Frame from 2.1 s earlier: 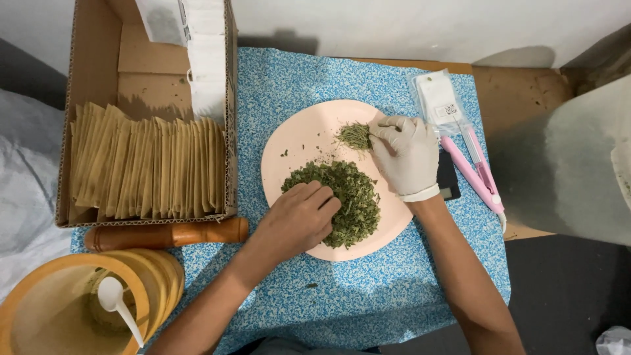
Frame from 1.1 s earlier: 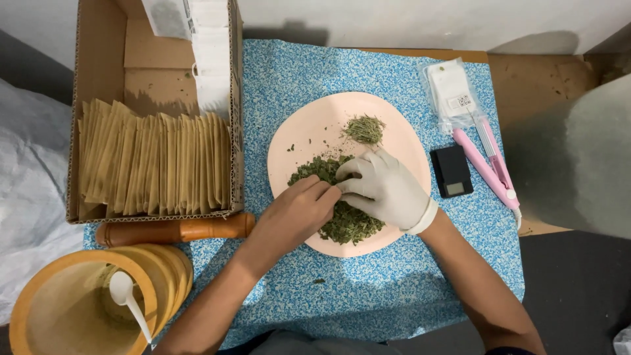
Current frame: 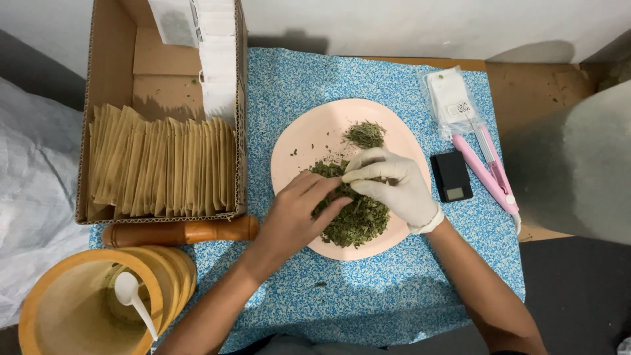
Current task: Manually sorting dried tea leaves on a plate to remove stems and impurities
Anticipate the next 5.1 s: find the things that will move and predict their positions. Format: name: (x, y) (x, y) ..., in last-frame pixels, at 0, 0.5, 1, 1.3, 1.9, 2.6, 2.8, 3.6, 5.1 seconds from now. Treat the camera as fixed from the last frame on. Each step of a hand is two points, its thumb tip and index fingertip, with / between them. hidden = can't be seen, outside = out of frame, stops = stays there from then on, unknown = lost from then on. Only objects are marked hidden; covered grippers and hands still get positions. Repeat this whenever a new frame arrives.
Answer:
thin dried tea stem: (343, 180) (348, 185) (351, 182) (352, 182) (377, 136) hidden hidden hidden hidden
left hand: (348, 199)/(346, 182) (343, 195)/(347, 196) (335, 189)/(336, 193) (334, 190)/(333, 195) (336, 190)/(335, 187) (321, 190)/(330, 182) (322, 197)/(331, 187) (321, 196)/(329, 189) (331, 202)/(330, 203)
right hand: (349, 184)/(346, 172) (351, 186)/(349, 174) (352, 183)/(350, 175) (353, 180)/(350, 172) (381, 138)/(381, 136) (390, 143)/(390, 123) (371, 153)/(365, 150) (338, 203)/(338, 198) (340, 198)/(345, 194)

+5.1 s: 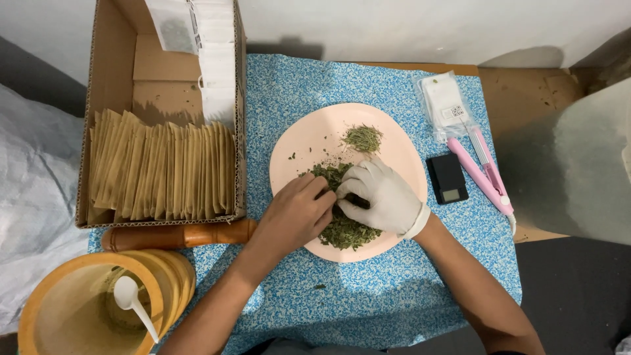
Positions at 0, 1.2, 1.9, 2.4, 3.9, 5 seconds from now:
thin dried tea stem: (336, 198) (336, 197) (376, 141) (376, 140) hidden hidden
left hand: (329, 205)/(328, 205) (329, 201)/(326, 209) (331, 197)/(328, 198) (325, 196)/(326, 198) (316, 184)/(328, 171) (335, 202)/(333, 204)
right hand: (338, 200)/(343, 197) (336, 199)/(339, 196) (381, 146)/(389, 143) (382, 145)/(390, 141) (322, 219)/(324, 217) (342, 196)/(343, 192)

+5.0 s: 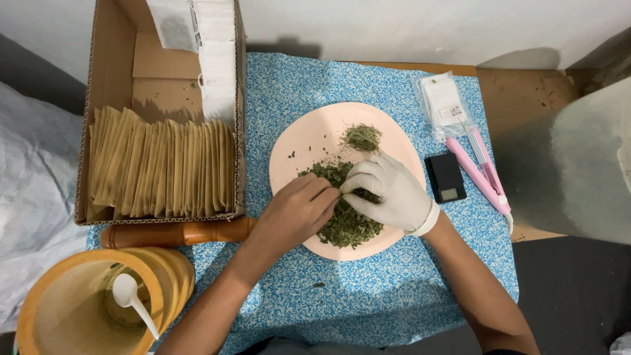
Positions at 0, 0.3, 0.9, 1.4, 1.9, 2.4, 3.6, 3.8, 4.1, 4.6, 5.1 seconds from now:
thin dried tea stem: (340, 193) (340, 194) (338, 196) (338, 196) (375, 141) (376, 141) hidden hidden hidden hidden hidden
left hand: (336, 199)/(334, 201) (333, 198)/(332, 202) (333, 198)/(331, 204) (335, 195)/(329, 205) (324, 188)/(323, 188) (326, 189)/(324, 188) (293, 182)/(307, 177) (294, 178)/(308, 172) (300, 174)/(315, 165) (323, 189)/(326, 180) (322, 189)/(323, 188)
right hand: (343, 194)/(343, 190) (340, 196)/(342, 191) (336, 201)/(337, 189) (338, 195)/(337, 189) (379, 145)/(381, 140) (380, 145)/(381, 141) (336, 186)/(327, 181) (324, 182)/(316, 177) (321, 185)/(319, 179) (329, 180)/(327, 179) (330, 180)/(326, 177)

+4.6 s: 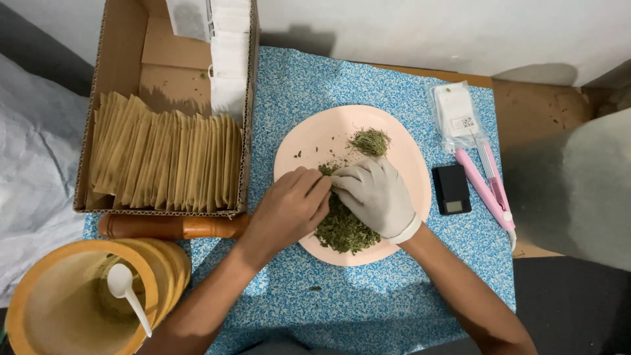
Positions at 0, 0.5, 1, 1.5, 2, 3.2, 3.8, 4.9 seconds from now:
thin dried tea stem: (331, 183) (331, 185) (335, 185) (364, 157) (380, 145) hidden hidden hidden
left hand: (328, 193)/(331, 184) (326, 193)/(328, 192) (327, 194)/(329, 193) (316, 188)/(319, 188) (313, 188)/(312, 189) (296, 191)/(304, 188) (319, 197)/(322, 193) (317, 196)/(319, 191)
right hand: (334, 184)/(332, 182) (335, 184)/(331, 181) (340, 188)/(336, 182) (371, 154)/(377, 168) (385, 147)/(386, 149) (364, 167)/(362, 159) (332, 196)/(329, 190) (337, 190)/(336, 187)

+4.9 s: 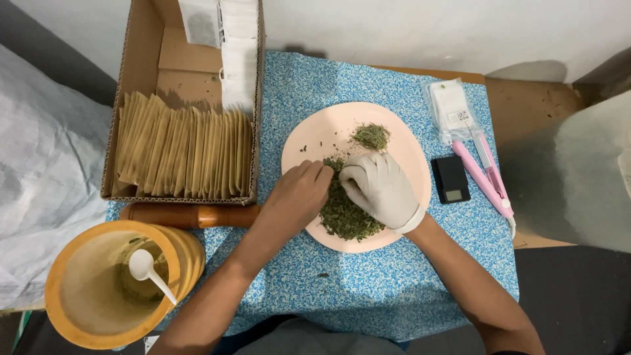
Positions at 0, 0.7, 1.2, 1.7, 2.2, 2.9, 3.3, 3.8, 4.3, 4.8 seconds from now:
thin dried tea stem: (340, 178) (341, 175) (345, 172) (381, 136) hidden hidden hidden hidden hidden hidden
left hand: (322, 184)/(325, 180) (325, 183)/(326, 180) (328, 185)/(330, 182) (328, 181)/(330, 176) (323, 185)/(329, 177) (334, 191)/(335, 186) (337, 192)/(334, 189) (331, 185)/(332, 184) (338, 187)/(340, 189) (339, 184)/(336, 188)
right hand: (341, 180)/(340, 176) (344, 178)/(344, 172) (347, 175)/(346, 167) (386, 136)/(389, 138) (390, 134)/(392, 134) (349, 186)/(349, 180) (349, 185)/(351, 181) (346, 183)/(344, 172) stops

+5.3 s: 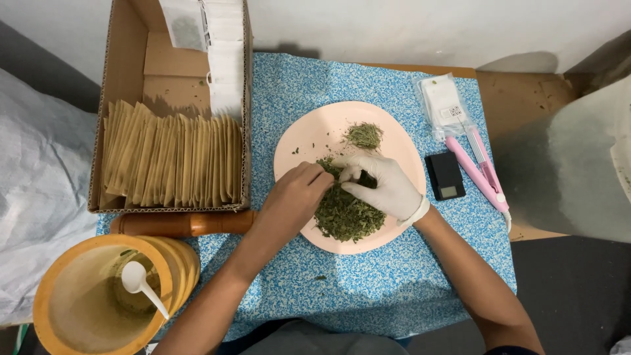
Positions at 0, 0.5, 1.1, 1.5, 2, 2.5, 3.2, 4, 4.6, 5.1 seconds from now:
thin dried tea stem: hidden hidden hidden hidden (353, 188) (348, 193) (363, 162) (378, 132) hidden hidden
left hand: (328, 183)/(326, 189) (328, 183)/(328, 188) (333, 185)/(329, 191) (330, 184)/(329, 189) (331, 186)/(332, 189) (344, 193)/(346, 195) (335, 184)/(337, 186) stops
right hand: (336, 185)/(334, 174) (339, 188)/(334, 172) (361, 167)/(355, 162) (363, 184)/(357, 180) (355, 190)/(351, 186) (349, 195)/(348, 190) (344, 190)/(343, 176) (384, 135)/(382, 133) (356, 167)/(350, 168) (341, 183)/(338, 177)

